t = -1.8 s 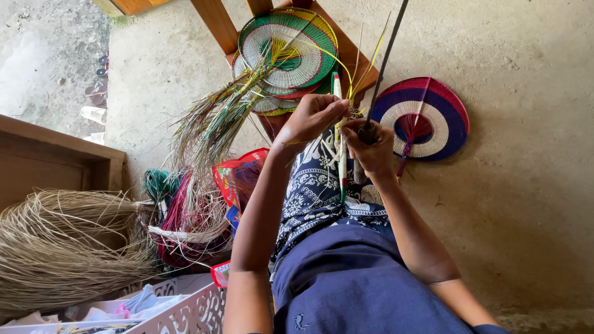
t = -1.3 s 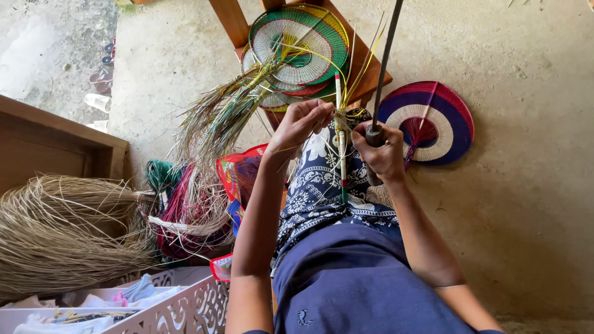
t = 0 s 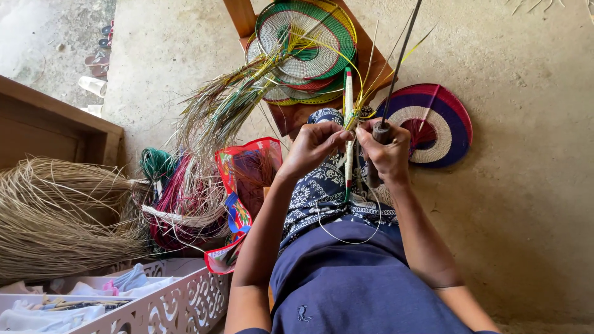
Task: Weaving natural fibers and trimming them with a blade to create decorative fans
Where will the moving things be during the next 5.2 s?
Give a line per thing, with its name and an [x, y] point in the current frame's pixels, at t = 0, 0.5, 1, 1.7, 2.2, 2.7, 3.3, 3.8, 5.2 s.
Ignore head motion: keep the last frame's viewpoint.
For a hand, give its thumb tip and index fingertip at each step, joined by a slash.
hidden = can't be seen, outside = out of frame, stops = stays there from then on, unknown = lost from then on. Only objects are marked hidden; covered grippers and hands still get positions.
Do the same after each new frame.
curved machete knife: [395, 76] [409, 76] [423, 113] [387, 120] [355, 132] [197, 141] [242, 161] [230, 164] [312, 79]
green and cream woven fan with braided handle: [349, 144] [347, 143] [349, 126] [338, 117] [326, 121] [330, 129] stops
left hand: [345, 134]/[348, 141] [348, 129]/[354, 135] [366, 139]/[369, 143] [373, 128]/[377, 133] [359, 132]/[359, 139] [278, 161]/[282, 159] [268, 203]/[270, 200] [271, 204]/[273, 201] [266, 172]/[268, 171]
right hand: [358, 130]/[361, 131] [372, 132]/[379, 128] [423, 152]/[410, 141] [391, 143]/[378, 140] [363, 148]/[367, 174] [217, 144]/[228, 138] [257, 167]/[257, 158] [248, 166]/[243, 163] [252, 117]/[250, 118]

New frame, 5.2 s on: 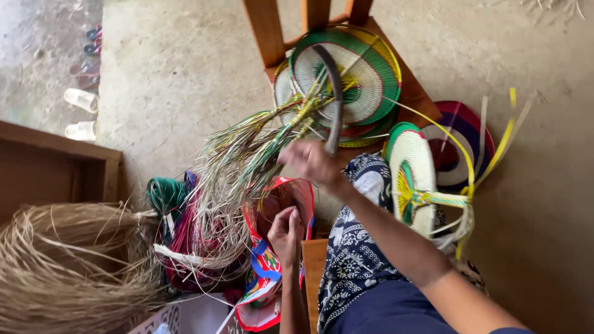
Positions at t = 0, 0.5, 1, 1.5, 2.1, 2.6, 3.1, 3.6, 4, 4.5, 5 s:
green and cream woven fan with braided handle: [411, 188] [430, 188] [442, 224] [436, 232] [441, 234] [416, 248] [421, 254] [423, 258] [423, 256] [427, 258] [421, 256]
pale fiber strip: hidden hidden hidden [455, 246] [453, 177] [431, 196] [430, 208] [443, 229] [441, 229] [447, 209] [428, 216]
left hand: [295, 214]/[296, 210] [471, 221]/[494, 199] [454, 168]/[459, 143] [445, 170]/[449, 151] [439, 180]/[444, 162] [396, 196]/[400, 179] [400, 202]/[404, 185] [404, 205]/[406, 187] [405, 209]/[407, 188] [410, 203]/[416, 190] [404, 196]/[402, 182]
right hand: [284, 158]/[280, 159] [420, 285]/[417, 285] [491, 193]/[480, 179] [455, 185]/[455, 181] [450, 186]/[451, 184] [449, 202]/[443, 211] [453, 213]/[436, 216] [421, 223]/[420, 218] [424, 229]/[424, 227] [436, 210]/[442, 201] [429, 244]/[430, 214]

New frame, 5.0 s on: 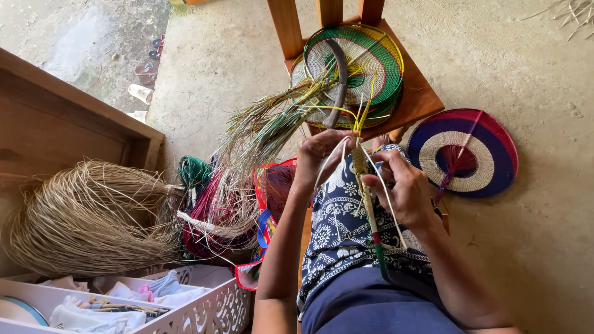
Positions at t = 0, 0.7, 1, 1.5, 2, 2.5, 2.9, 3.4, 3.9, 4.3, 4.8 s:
green and cream woven fan with braided handle: [369, 206] [377, 203] [377, 203] [379, 203] [380, 203] [379, 204] [377, 203] [377, 202] [377, 201] [381, 204] [384, 205]
pale fiber strip: [369, 161] [386, 161] [388, 161] [388, 160] [390, 159] [386, 159] [385, 158] [386, 156] [390, 155] [397, 158] [400, 160]
left hand: [351, 144]/[353, 133] [368, 145]/[371, 135] [369, 146]/[374, 138] [376, 138]/[375, 133] [375, 136]/[375, 131] [376, 162]/[373, 161] [376, 146]/[371, 141] [367, 136]/[366, 134] [372, 138]/[371, 133] [383, 141]/[382, 137] [388, 142]/[389, 141]
right hand: [361, 178]/[372, 160] [378, 158]/[377, 150] [379, 158]/[380, 152] [382, 153]/[381, 151] [378, 151]/[383, 149] [380, 145]/[383, 145] [380, 144]/[382, 143] [381, 142]/[383, 143] [382, 150]/[386, 151] [379, 148]/[392, 148] [390, 150]/[390, 159]

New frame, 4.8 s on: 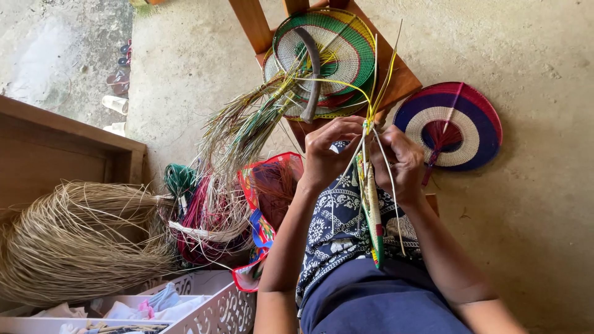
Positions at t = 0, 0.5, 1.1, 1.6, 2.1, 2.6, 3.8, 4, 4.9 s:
pale fiber strip: [381, 148] [384, 148] [381, 146] [384, 146] [378, 150] [377, 148] [371, 150] [372, 148] [364, 149]
left hand: [366, 132]/[366, 132] [369, 133]/[367, 131] [370, 136]/[368, 132] [360, 129]/[356, 105] [360, 134]/[367, 123] [358, 131]/[363, 123] [352, 134]/[356, 127] [350, 132]/[346, 126] [359, 158]/[357, 156]
right hand: [371, 139]/[372, 148] [366, 143]/[378, 139] [364, 138]/[370, 145] [367, 169]/[370, 179] [363, 167]/[367, 147] [371, 147]/[367, 140] [366, 135]/[367, 136] [366, 136]/[369, 137] [360, 139]/[362, 138]

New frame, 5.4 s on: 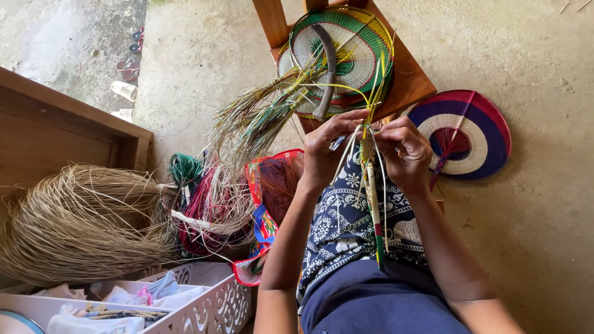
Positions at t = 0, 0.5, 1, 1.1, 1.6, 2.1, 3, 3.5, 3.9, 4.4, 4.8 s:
green and cream woven fan with braided handle: [372, 195] [371, 193] [375, 194] [376, 194] [380, 195] [384, 196] [384, 202] [380, 204] stops
pale fiber strip: [376, 148] [375, 147] [384, 146] [390, 146] [395, 145] [428, 120] [432, 132] [418, 148] [408, 150] stops
left hand: [363, 131]/[360, 132] [361, 128]/[360, 130] [372, 128]/[369, 129] [375, 127]/[372, 129] [380, 127]/[377, 114] [385, 130]/[382, 122] [388, 131]/[391, 127] [384, 133]/[385, 113] [384, 134]/[388, 123] [389, 141]/[391, 124] [390, 136]/[395, 134]
right hand: [372, 138]/[373, 138] [371, 144]/[373, 143] [373, 140]/[381, 139] [376, 137]/[382, 139] [379, 158]/[383, 162] [392, 140]/[391, 127] [390, 138]/[395, 130] [387, 145]/[387, 146] [386, 143]/[390, 143] [383, 147]/[390, 151] [406, 130]/[407, 136]

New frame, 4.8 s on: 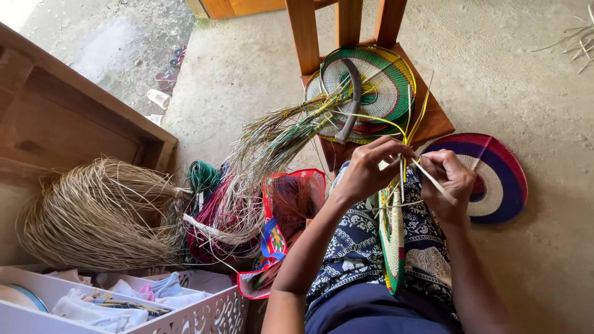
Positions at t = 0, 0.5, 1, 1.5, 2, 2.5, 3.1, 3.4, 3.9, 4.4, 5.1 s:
green and cream woven fan with braided handle: [392, 225] [389, 227] [393, 228] [395, 229] [397, 228] [400, 229] [413, 225] [440, 224] [451, 232] [435, 234] [426, 232]
pale fiber strip: [423, 171] [441, 156] [453, 151] [433, 173] [435, 178] [434, 180] [454, 172] [487, 151] [467, 140] [476, 150] [463, 172]
left hand: [408, 159]/[413, 157] [397, 165]/[403, 160] [403, 166]/[409, 161] [409, 167]/[416, 161] [415, 169]/[419, 163] [417, 169]/[427, 163] [435, 158]/[447, 154] [461, 151]/[477, 143] [455, 145]/[463, 140] [450, 156]/[452, 147] [439, 155]/[446, 148]
right hand: [423, 156]/[423, 162] [470, 152]/[466, 158] [477, 163]/[503, 153] [423, 172]/[422, 156] [428, 168]/[424, 162] [442, 148]/[443, 150] [459, 154]/[471, 141] [465, 142]/[462, 137] [461, 146]/[464, 145] [451, 152]/[454, 153] [486, 152]/[487, 152]

